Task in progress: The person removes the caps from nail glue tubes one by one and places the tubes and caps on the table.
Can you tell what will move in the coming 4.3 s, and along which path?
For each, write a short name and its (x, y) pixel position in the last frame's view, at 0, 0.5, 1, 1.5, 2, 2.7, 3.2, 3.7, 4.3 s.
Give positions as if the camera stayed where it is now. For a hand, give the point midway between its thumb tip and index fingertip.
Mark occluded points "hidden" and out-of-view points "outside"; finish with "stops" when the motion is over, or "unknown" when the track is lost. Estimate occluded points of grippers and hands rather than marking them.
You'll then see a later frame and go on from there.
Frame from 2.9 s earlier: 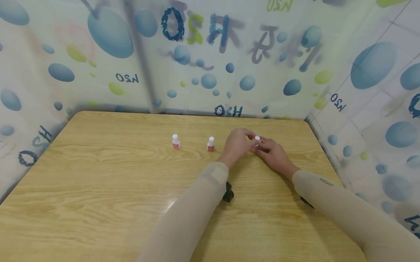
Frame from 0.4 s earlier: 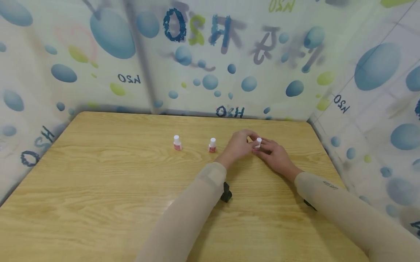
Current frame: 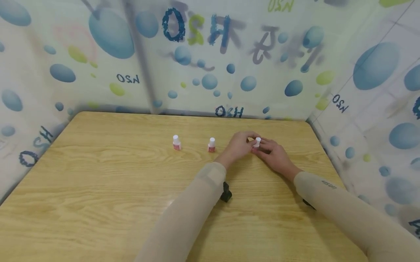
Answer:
white nail glue brush cap: (258, 140) (258, 140) (258, 140) (258, 140) (258, 140) (258, 139) (257, 135) (255, 136) (250, 136)

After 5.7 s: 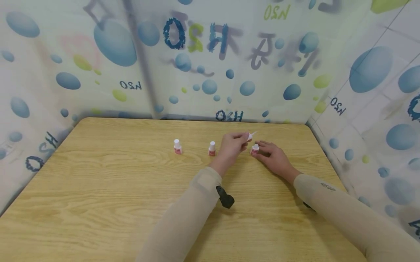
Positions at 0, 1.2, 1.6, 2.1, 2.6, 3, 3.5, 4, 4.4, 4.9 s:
white nail glue brush cap: (250, 137) (250, 135) (247, 141) (245, 148) stops
left hand: (246, 133) (247, 138) (247, 142) (244, 147) (243, 151) (242, 152) (241, 151) (241, 148) (228, 125) (209, 128)
right hand: (251, 150) (250, 150) (251, 150) (251, 151) (251, 150) (251, 150) (250, 150) (253, 143) (244, 123) (214, 131)

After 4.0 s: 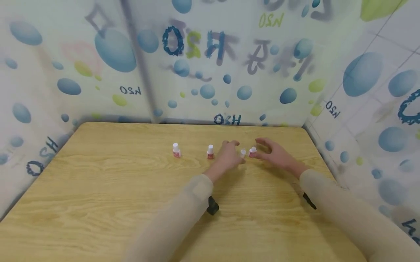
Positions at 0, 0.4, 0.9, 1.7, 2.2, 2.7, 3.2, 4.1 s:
left hand: (239, 151) (226, 128) (207, 131) (208, 148) stops
right hand: (250, 146) (241, 126) (212, 134) (203, 156) stops

